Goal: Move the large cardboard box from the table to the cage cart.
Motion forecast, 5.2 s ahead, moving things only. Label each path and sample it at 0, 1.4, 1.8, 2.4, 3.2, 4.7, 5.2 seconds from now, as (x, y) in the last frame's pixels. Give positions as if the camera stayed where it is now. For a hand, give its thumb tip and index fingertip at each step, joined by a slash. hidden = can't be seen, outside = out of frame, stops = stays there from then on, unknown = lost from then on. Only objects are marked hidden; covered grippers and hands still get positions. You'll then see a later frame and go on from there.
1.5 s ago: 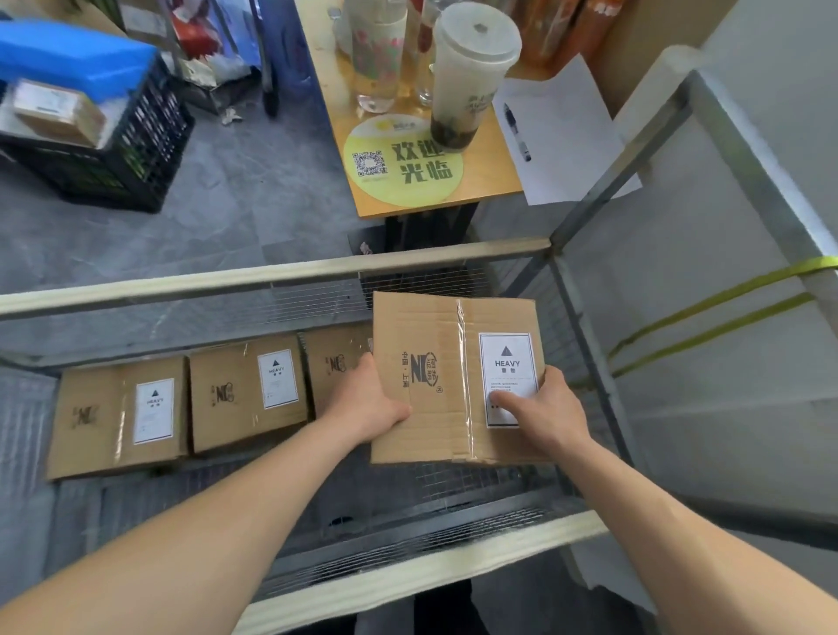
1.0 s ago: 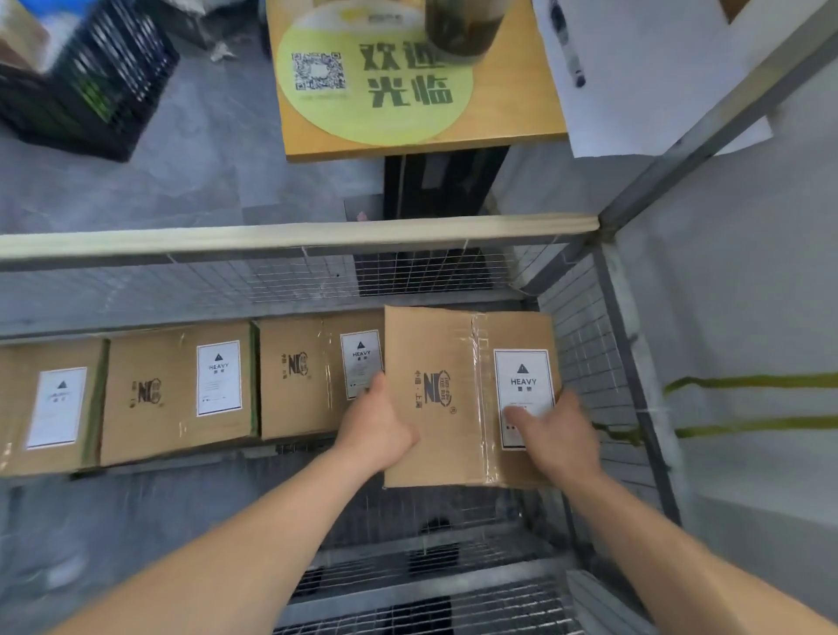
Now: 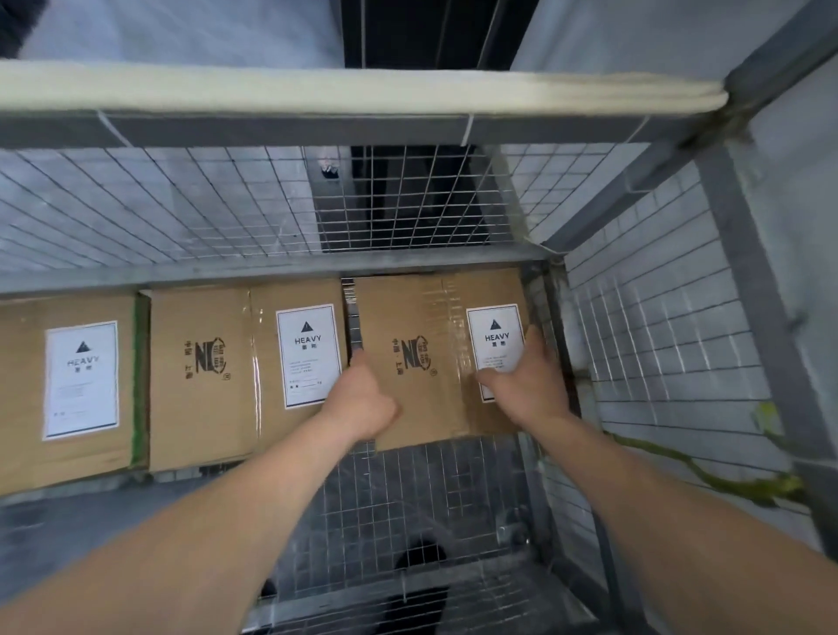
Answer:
cardboard box with HEAVY label: (445, 356) (442, 404) stops

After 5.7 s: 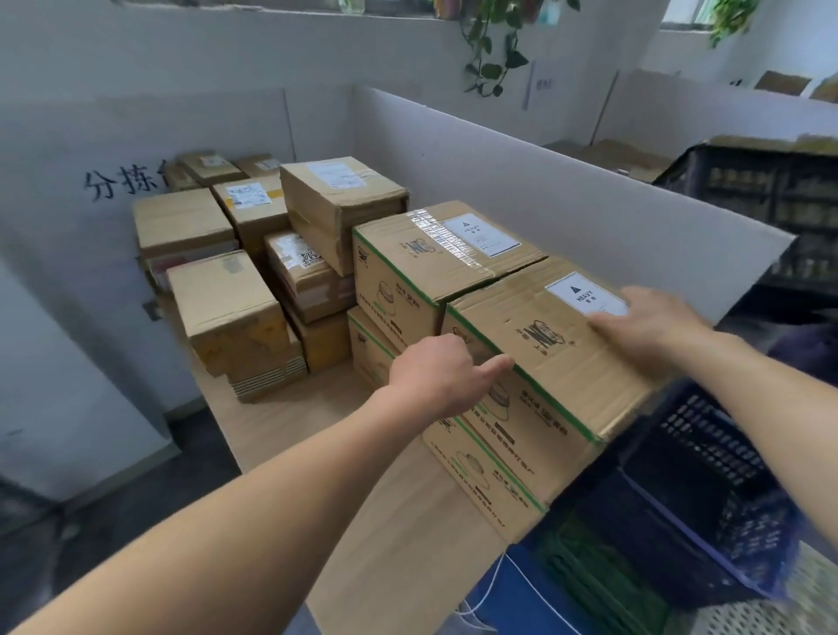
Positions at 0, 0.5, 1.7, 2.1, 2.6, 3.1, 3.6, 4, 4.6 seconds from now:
cardboard box with HEAVY label: (553, 367) (543, 392) (298, 496) (300, 481) (257, 485) outside outside outside outside
left hand: (512, 353)/(461, 382) (501, 370)/(469, 385) (213, 519)/(202, 489) (228, 515)/(210, 499) (177, 521)/(153, 497) outside outside outside outside
right hand: (589, 313)/(615, 318) (573, 311)/(607, 328) (342, 439)/(366, 445) (334, 438)/(352, 434) (290, 447)/(327, 419) outside outside outside outside

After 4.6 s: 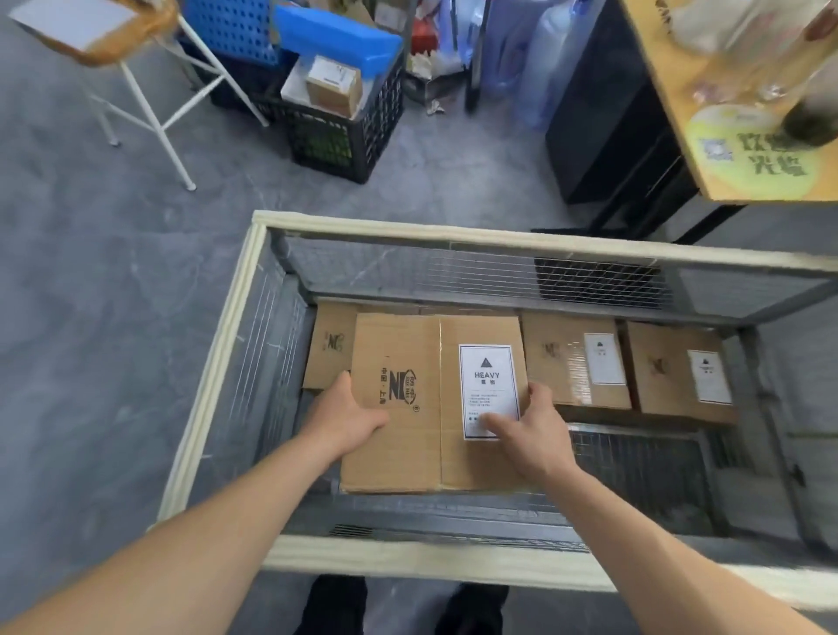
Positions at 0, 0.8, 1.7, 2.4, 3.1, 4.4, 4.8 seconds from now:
cardboard box with HEAVY label: (436, 402) (353, 440) (355, 441) (346, 438) (354, 438) (354, 461) (354, 461)
left hand: (387, 418)/(371, 387) (313, 446)/(299, 425) (320, 439)/(295, 422) (313, 429)/(292, 415) (307, 449)/(307, 425) (364, 402)/(353, 356) (506, 403)/(503, 317)
right hand: (483, 419)/(519, 395) (388, 446)/(415, 433) (396, 442)/(419, 433) (391, 426)/(414, 426) (391, 437)/(410, 426) (436, 408)/(448, 391) (569, 409)/(599, 381)

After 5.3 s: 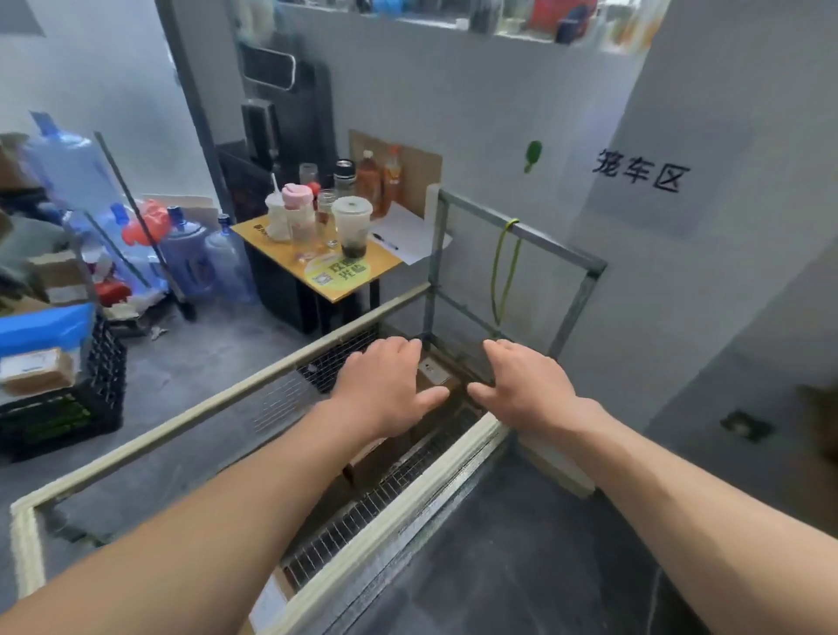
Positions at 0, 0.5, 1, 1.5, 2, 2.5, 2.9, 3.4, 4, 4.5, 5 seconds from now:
cardboard box with HEAVY label: hidden hidden hidden hidden hidden hidden hidden hidden outside (568, 614) (478, 435)
left hand: (449, 383)/(418, 339) (667, 412)/(623, 349) outside/(779, 485) outside unknown
right hand: (468, 382)/(490, 369) (700, 421)/(731, 396) outside outside unknown

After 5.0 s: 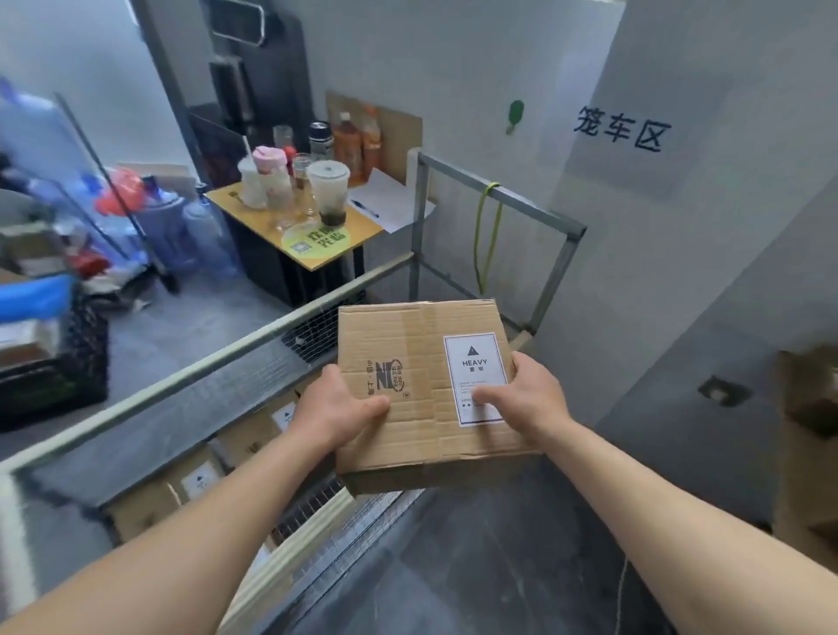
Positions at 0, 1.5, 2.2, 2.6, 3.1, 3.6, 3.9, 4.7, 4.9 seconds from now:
cardboard box with HEAVY label: (432, 393) (295, 475) (303, 470) (314, 489) (316, 496) (324, 485) stops
left hand: (388, 401)/(359, 383) (280, 504)/(255, 507) (283, 504)/(267, 499) (283, 528)/(274, 525) (292, 525)/(276, 523) (273, 446)/(255, 448) (278, 361)/(259, 353) (517, 280)/(483, 246) (583, 280)/(540, 235)
right hand: (473, 396)/(487, 377) (327, 465)/(329, 447) (334, 459)/(336, 444) (346, 471)/(345, 454) (341, 479)/(341, 463) (314, 423)/(317, 416) (315, 361)/(319, 344) (530, 284)/(556, 267) (590, 283)/(620, 268)

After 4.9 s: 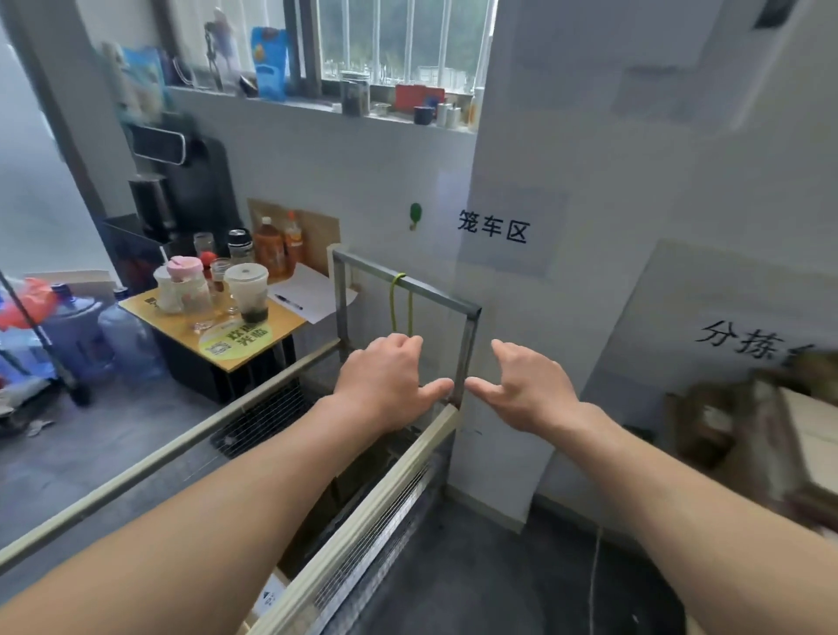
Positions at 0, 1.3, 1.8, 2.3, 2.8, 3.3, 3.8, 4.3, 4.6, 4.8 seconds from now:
left hand: (452, 376)/(419, 335) outside/(793, 543) outside unknown
right hand: (464, 375)/(494, 355) outside unknown

